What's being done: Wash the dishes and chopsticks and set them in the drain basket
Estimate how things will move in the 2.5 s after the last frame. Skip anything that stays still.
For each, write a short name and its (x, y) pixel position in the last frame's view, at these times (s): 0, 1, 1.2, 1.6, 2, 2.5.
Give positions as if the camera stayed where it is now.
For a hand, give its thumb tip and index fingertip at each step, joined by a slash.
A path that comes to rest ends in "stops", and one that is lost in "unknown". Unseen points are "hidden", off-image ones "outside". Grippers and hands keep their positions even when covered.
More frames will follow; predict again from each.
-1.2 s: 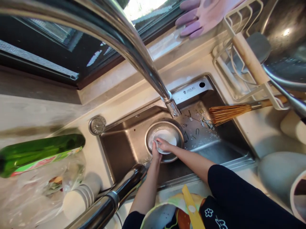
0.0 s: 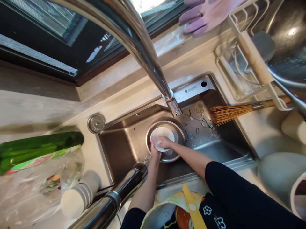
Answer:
white dishcloth: (158, 144) (161, 131) (159, 146) (160, 142) (158, 136) (159, 144)
left hand: (151, 140)/(156, 136) (153, 140)/(159, 136) (151, 142)/(157, 137) (154, 140)/(158, 137) (154, 140)/(159, 137) (154, 142)/(162, 141)
right hand: (159, 146)/(156, 144) (162, 133)/(159, 130) (160, 148)/(158, 146) (162, 144)/(159, 143) (161, 137)/(157, 134) (162, 152)/(159, 147)

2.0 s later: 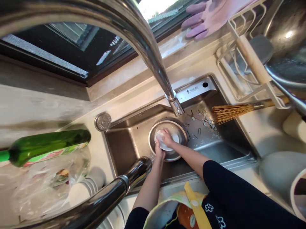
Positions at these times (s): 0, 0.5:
white dishcloth: (160, 135) (161, 142)
right hand: (163, 136)/(160, 133) (164, 151)/(161, 146)

